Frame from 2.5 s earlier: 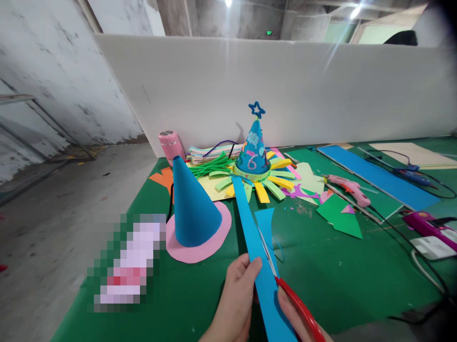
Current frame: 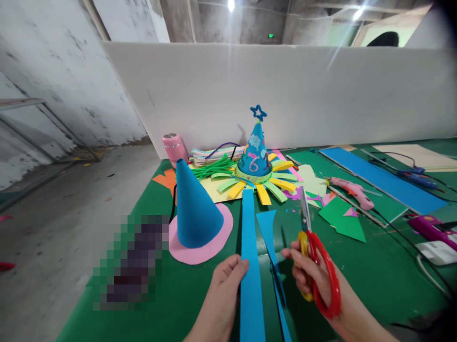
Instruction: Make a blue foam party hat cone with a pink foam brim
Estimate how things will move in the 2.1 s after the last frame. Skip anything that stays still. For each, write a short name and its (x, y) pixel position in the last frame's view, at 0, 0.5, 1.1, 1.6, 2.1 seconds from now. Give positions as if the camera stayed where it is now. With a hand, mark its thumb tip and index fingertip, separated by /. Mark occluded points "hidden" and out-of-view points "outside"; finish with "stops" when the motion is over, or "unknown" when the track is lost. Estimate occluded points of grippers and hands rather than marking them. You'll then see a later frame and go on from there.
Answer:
red and yellow handled scissors: (311, 242) (292, 228) (312, 226) (303, 221) (279, 231)
long straight blue foam strip: (251, 266) (269, 276) (225, 268) (264, 181) (251, 233)
left hand: (249, 257)/(243, 276) (250, 288)/(256, 289) (246, 240)/(257, 239) (261, 183)/(261, 191) (262, 259)/(262, 276)
right hand: (291, 247)/(292, 248) (273, 233)/(276, 233) (285, 235)/(291, 230) (281, 229)/(287, 222) (266, 236)/(270, 235)

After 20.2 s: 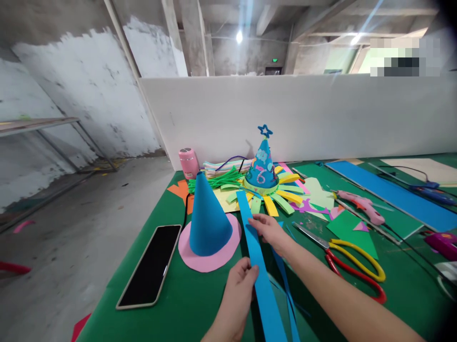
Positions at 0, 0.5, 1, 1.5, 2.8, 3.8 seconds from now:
long straight blue foam strip: (257, 264) (257, 239) (247, 237) (244, 238) (240, 224) (240, 224)
left hand: (263, 263)/(257, 273) (271, 257)/(267, 266) (253, 241)/(255, 246) (250, 247)/(244, 241) (287, 207)/(280, 199) (291, 202)/(289, 200)
right hand: (249, 218)/(249, 219) (249, 200)/(248, 196) (274, 197)/(273, 193) (301, 188)/(303, 187) (300, 182)/(299, 185) (295, 183)/(294, 185)

